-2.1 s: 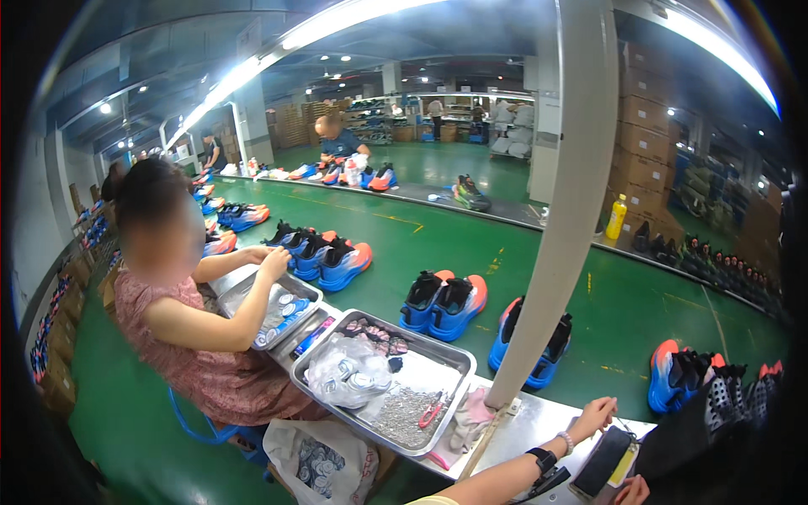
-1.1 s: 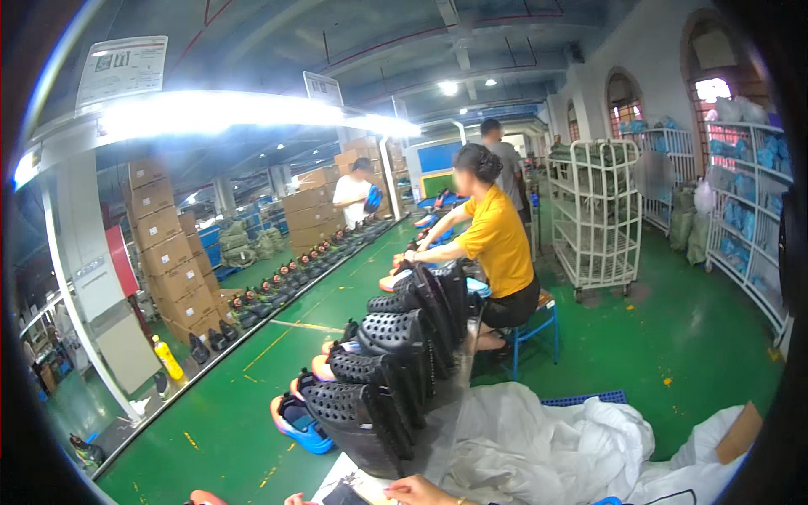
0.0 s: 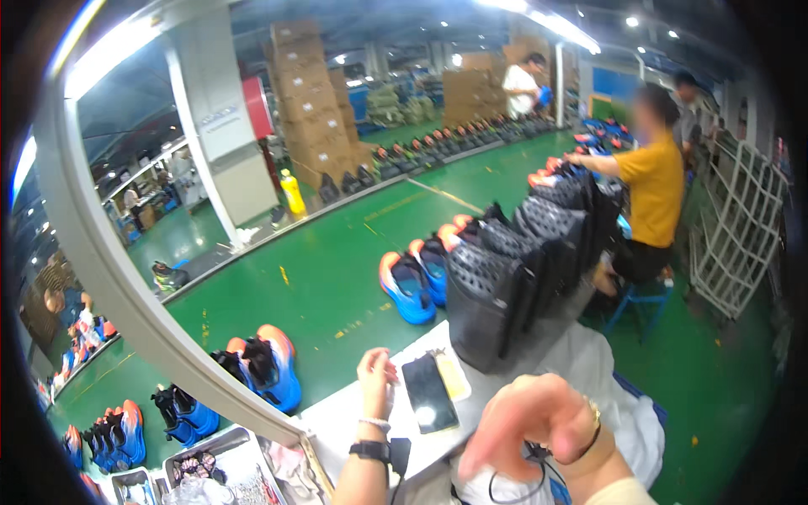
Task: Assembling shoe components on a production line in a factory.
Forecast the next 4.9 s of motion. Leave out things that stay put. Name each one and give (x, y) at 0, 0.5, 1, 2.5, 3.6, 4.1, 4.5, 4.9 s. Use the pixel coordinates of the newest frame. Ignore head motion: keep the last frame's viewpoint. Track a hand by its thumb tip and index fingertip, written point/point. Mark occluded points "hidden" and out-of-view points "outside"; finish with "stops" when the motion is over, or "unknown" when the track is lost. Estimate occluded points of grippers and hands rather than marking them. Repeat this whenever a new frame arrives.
blue and orange sneaker: (407, 288) (407, 288) (407, 288) (389, 309) (347, 309) (347, 312) (348, 320) (351, 318)
black perforated shoe insert: hidden hidden hidden (582, 193) (363, 300) (355, 304) (351, 310) hidden
left hand: (383, 354)/(388, 351) (397, 355)/(402, 354) (382, 360)/(386, 359) (380, 304)/(364, 289) (393, 349)/(373, 333) (387, 349)/(371, 338) (387, 353)/(370, 346) (357, 358)/(351, 345)

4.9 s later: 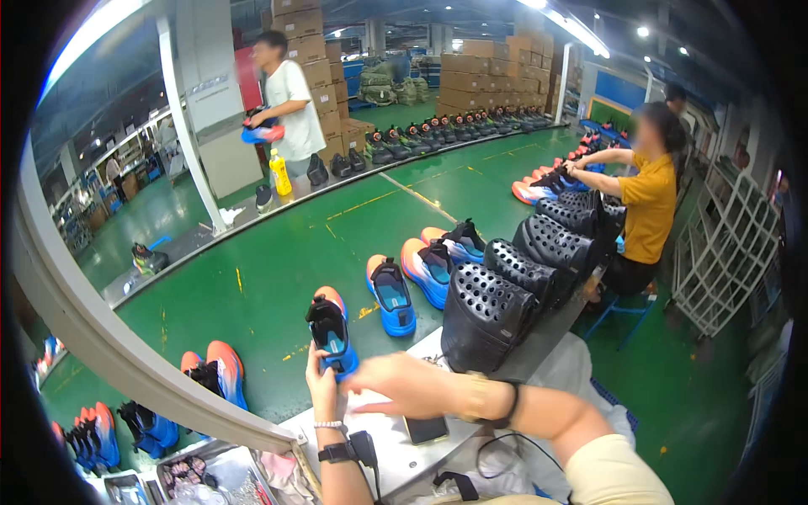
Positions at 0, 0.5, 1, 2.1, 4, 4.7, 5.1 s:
blue and orange sneaker: (331, 332) (340, 332) (330, 334) (289, 357) stops
blue and orange sneaker: (391, 294) (391, 294) (391, 294) (368, 319) (347, 326) (342, 327) (337, 320)
black perforated shoe insert: hidden (572, 214) (565, 215) (385, 339) (351, 314) (340, 313) (333, 312)
left hand: (335, 367)/(329, 354) (336, 337)/(321, 323) (315, 326)/(295, 310) (364, 351)/(361, 340) (381, 361)/(365, 349) (379, 367)/(358, 353) (360, 357)/(340, 342)
right hand: (356, 412)/(359, 392) (600, 213)/(607, 201) (576, 235)/(583, 214) (385, 370)/(408, 346) (348, 321)/(366, 318) (342, 326)/(345, 326) (327, 333)/(335, 326)

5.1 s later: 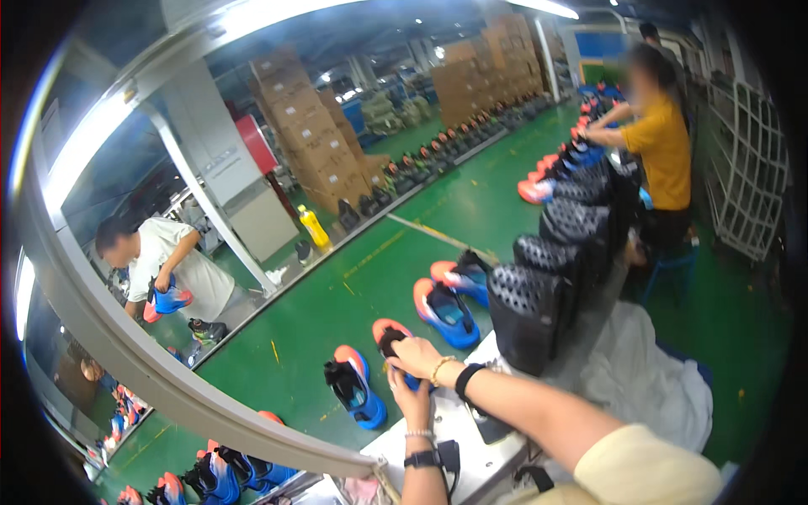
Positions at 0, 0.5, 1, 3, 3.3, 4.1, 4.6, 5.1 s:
blue and orange sneaker: (398, 347) (377, 366) (324, 404) stops
black perforated shoe insert: hidden hidden hidden hidden (780, 209) (602, 357) (515, 378) (488, 383)
left hand: (426, 376)/(405, 367) (406, 384)/(383, 374) (394, 395)/(359, 388) unknown
right hand: (390, 361)/(397, 353) (507, 402)/(515, 405) (514, 403)/(517, 407) unknown

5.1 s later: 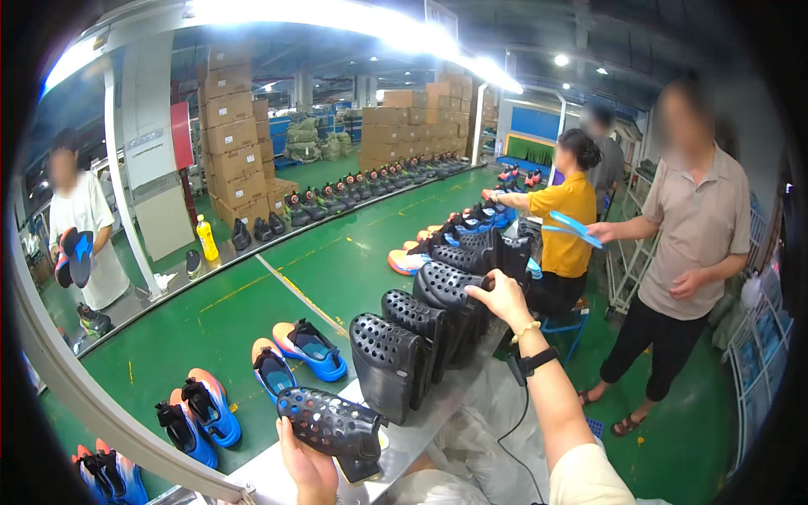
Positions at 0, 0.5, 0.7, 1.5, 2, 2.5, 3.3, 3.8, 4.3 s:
blue and orange sneaker: (273, 370) (273, 370) (273, 370) (273, 370) (274, 396) (272, 383) (229, 399) (226, 396) (231, 389)
black perforated shoe insert: (331, 425) (362, 395) (355, 399) (481, 234) (453, 285) (448, 277) (251, 406) (236, 384) (237, 379)
left hand: (278, 420)/(292, 403) (309, 402)/(320, 383) (308, 405)/(321, 377) (238, 379)/(236, 375) (257, 391)/(243, 372) (276, 387)/(250, 362) (282, 418)/(248, 404) (278, 417)/(249, 408) (276, 419)/(255, 410)
right hand: (469, 288)/(489, 277) (404, 412)/(410, 371) (395, 429)/(395, 373) (486, 273)/(507, 240) (458, 303)/(486, 275) (457, 292)/(476, 275) (267, 402)/(285, 382) (249, 396)/(256, 371) (246, 393)/(252, 388)

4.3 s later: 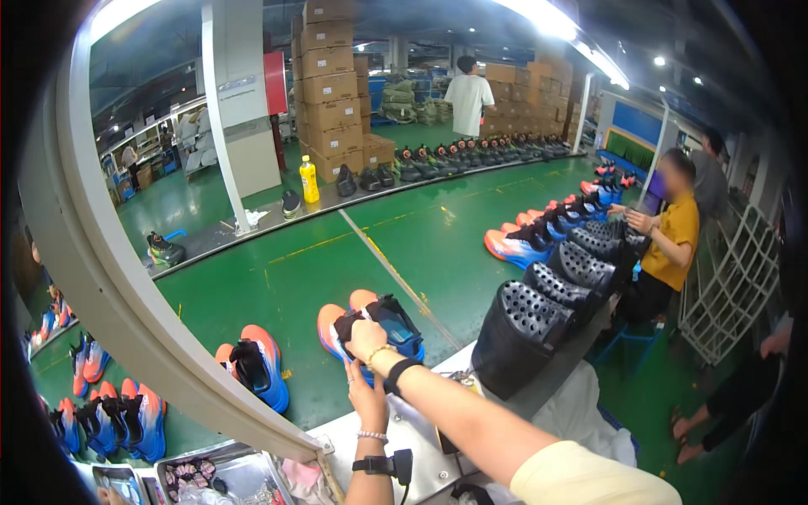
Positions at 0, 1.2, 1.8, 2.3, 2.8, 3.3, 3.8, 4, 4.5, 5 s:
blue and orange sneaker: (343, 338) (348, 355) (356, 355) (308, 371) stops
blue and orange sneaker: (389, 322) (389, 322) (389, 322) (388, 337) (370, 347) (337, 350) (335, 345) (330, 351) (334, 352) (374, 357)
black perforated shoe insert: hidden (613, 234) (589, 246) (598, 239) (450, 315) (354, 335) (349, 329) (344, 336) hidden hidden
left hand: (378, 375)/(356, 362) (334, 352)/(313, 323) (337, 333)/(332, 320) (376, 336)/(368, 323) (388, 371)/(373, 360) (384, 382)/(369, 369) (383, 378)/(369, 368) (381, 383)/(368, 375) (348, 376)/(330, 363) (343, 371)/(323, 360)
right hand: (348, 342)/(356, 338) (616, 265)/(613, 260) (599, 266)/(609, 244) (606, 255)/(618, 236) (489, 340)/(503, 301) (360, 358)/(367, 347) (346, 342)/(357, 336) (341, 343)/(353, 340) (354, 371)/(365, 372) (483, 404)/(483, 412)

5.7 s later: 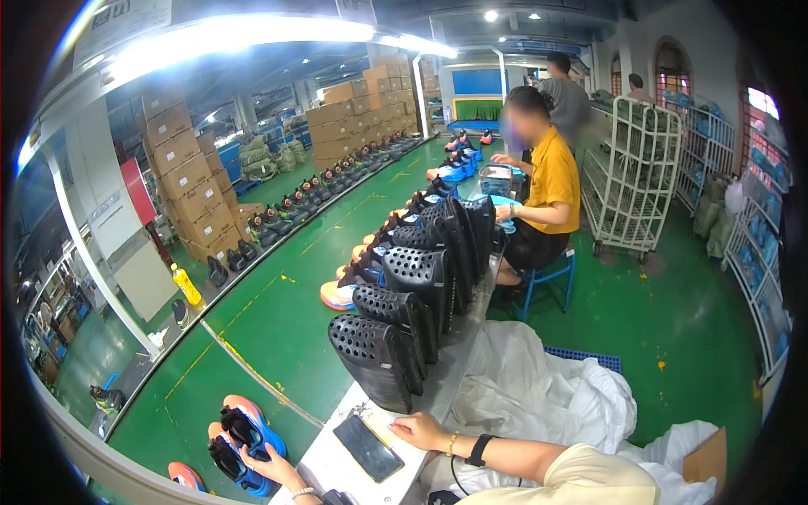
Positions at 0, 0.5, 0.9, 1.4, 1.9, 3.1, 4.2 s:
blue and orange sneaker: (254, 429) (239, 439) stops
left hand: (265, 446)/(245, 445) (263, 445)/(262, 446) (276, 438)/(277, 438) (287, 436)/(292, 434) stops

